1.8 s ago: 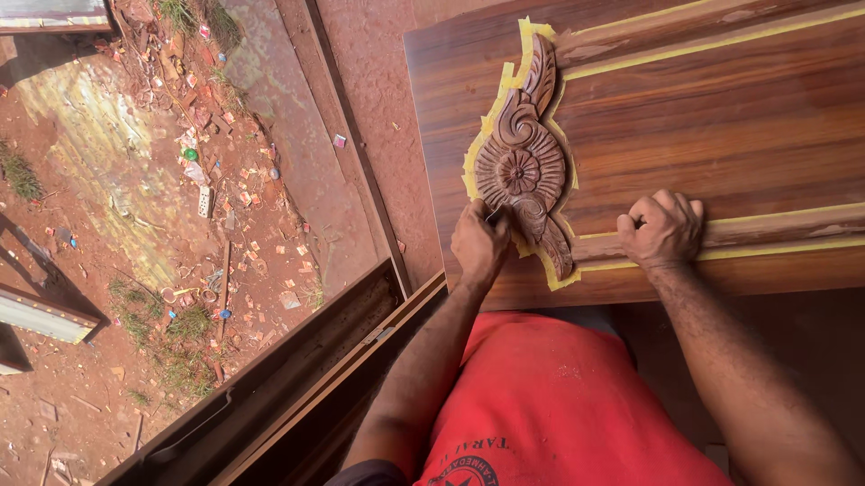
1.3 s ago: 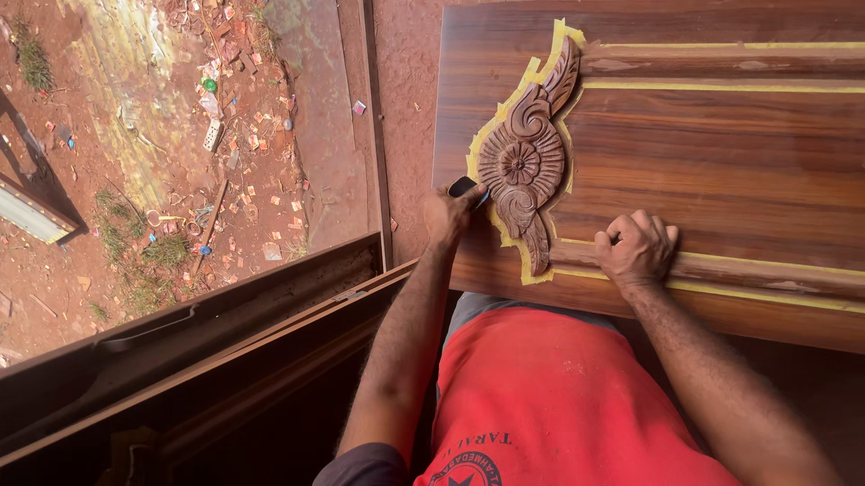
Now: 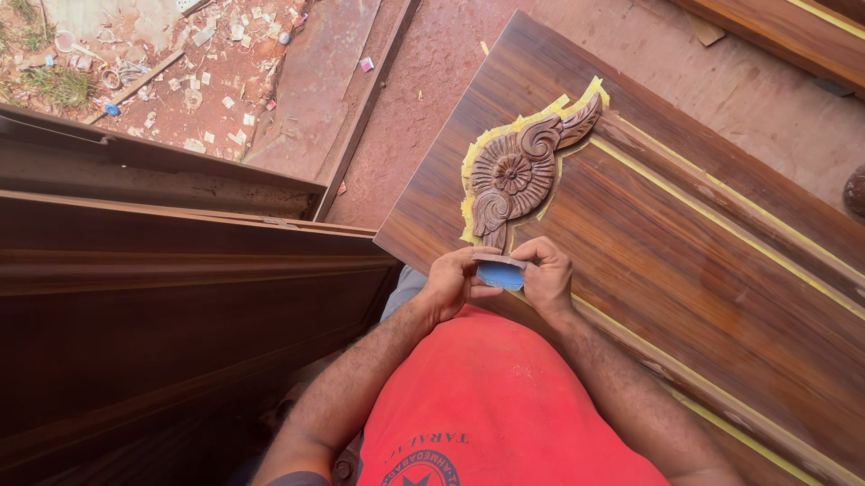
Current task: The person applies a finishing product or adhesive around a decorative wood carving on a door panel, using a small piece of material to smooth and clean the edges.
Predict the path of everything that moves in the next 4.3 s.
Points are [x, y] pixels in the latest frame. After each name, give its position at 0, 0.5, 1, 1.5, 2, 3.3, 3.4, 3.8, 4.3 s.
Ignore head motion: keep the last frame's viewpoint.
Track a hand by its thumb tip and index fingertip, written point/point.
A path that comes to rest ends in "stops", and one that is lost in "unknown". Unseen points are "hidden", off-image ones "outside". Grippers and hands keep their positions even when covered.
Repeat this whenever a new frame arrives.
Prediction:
small blue-backed sandpaper piece: [500, 271] [507, 267] [492, 243] [564, 149] [556, 146] [556, 171] [546, 171] [537, 205] [534, 169]
left hand: [476, 254]/[493, 254] [492, 250]/[500, 256] [494, 233]/[493, 246] [457, 178]/[461, 155] stops
right hand: [521, 261]/[513, 257] [519, 258]/[511, 247] [496, 268]/[491, 223] [562, 171]/[552, 147] [561, 166]/[549, 153] [540, 188]/[536, 173] [540, 189]/[536, 176] [545, 199]/[535, 181] [534, 198]/[526, 182]

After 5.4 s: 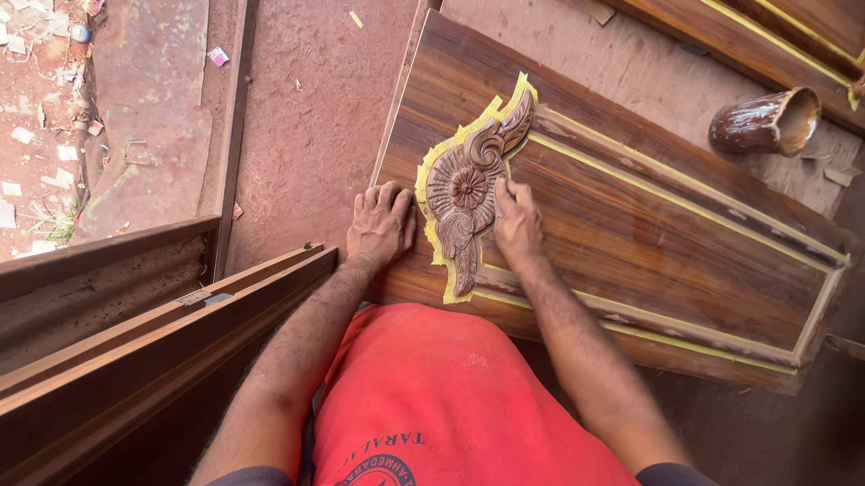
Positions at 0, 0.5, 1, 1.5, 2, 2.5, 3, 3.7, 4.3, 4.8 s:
small blue-backed sandpaper piece: [501, 193] [498, 206] [495, 219] [492, 232] [503, 204] [515, 176] [519, 169] [525, 160] [499, 176] [501, 179]
left hand: [412, 214]/[408, 192] [412, 226]/[411, 202] [418, 224]/[416, 201] [415, 216]/[412, 195] [413, 221]/[410, 198] [414, 219]/[410, 200] [414, 220]/[411, 201] [414, 209]/[397, 186] [410, 208]/[392, 191] [408, 210]/[388, 194]
right hand: [498, 199]/[497, 179] [509, 197]/[506, 174] [496, 211]/[496, 189] [498, 228]/[491, 207] [497, 231]/[488, 212] [519, 191]/[508, 171] [539, 164]/[524, 159] [528, 160]/[522, 159] [496, 154]/[499, 167] [491, 167]/[499, 179]

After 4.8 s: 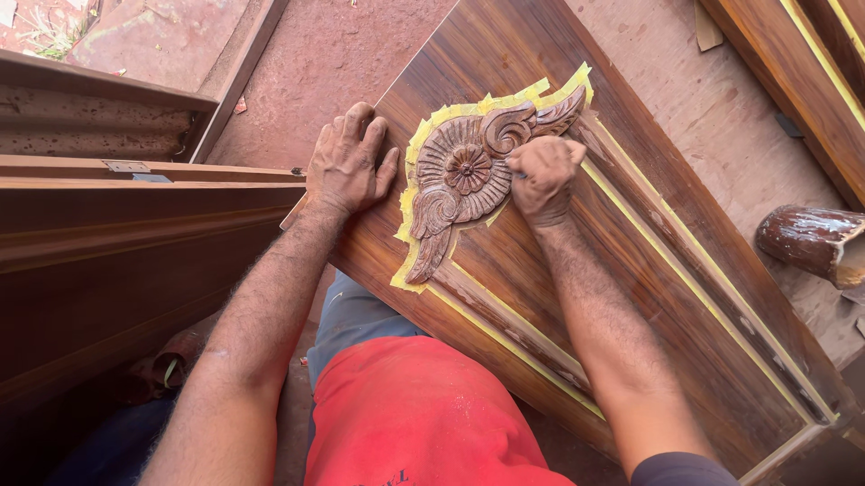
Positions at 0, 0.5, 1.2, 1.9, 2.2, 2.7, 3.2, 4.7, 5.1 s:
small blue-backed sandpaper piece: [518, 169] [550, 167] [497, 176] [501, 172] [502, 176] [506, 183] [539, 184] [519, 194] [527, 203]
right hand: [512, 150]/[516, 168] [547, 150]/[542, 159] [510, 152]/[507, 167] [513, 154]/[510, 168] [517, 154]/[513, 169] [512, 167]/[508, 181] [539, 179]/[534, 186] [522, 189]/[519, 191] [530, 195]/[528, 201]

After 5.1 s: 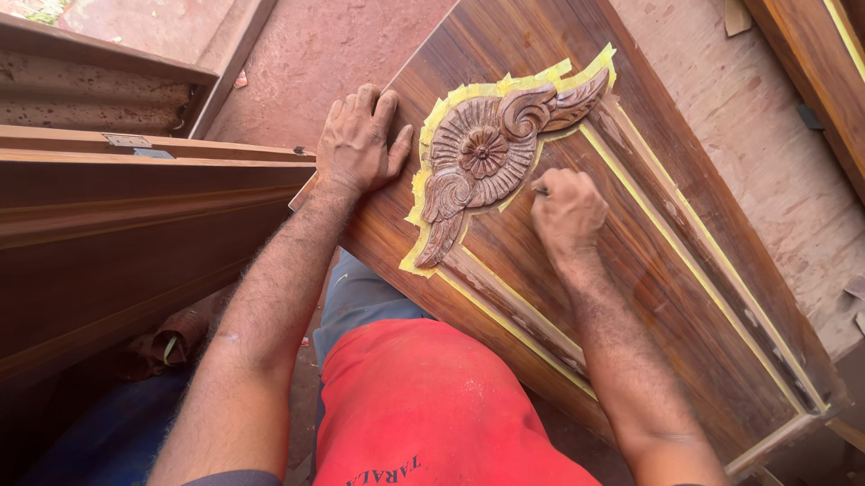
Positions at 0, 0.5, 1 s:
small blue-backed sandpaper piece: [541, 189] [502, 191] [519, 188]
right hand: [544, 180]/[542, 187] [516, 174]/[504, 176] [521, 181]/[518, 182]

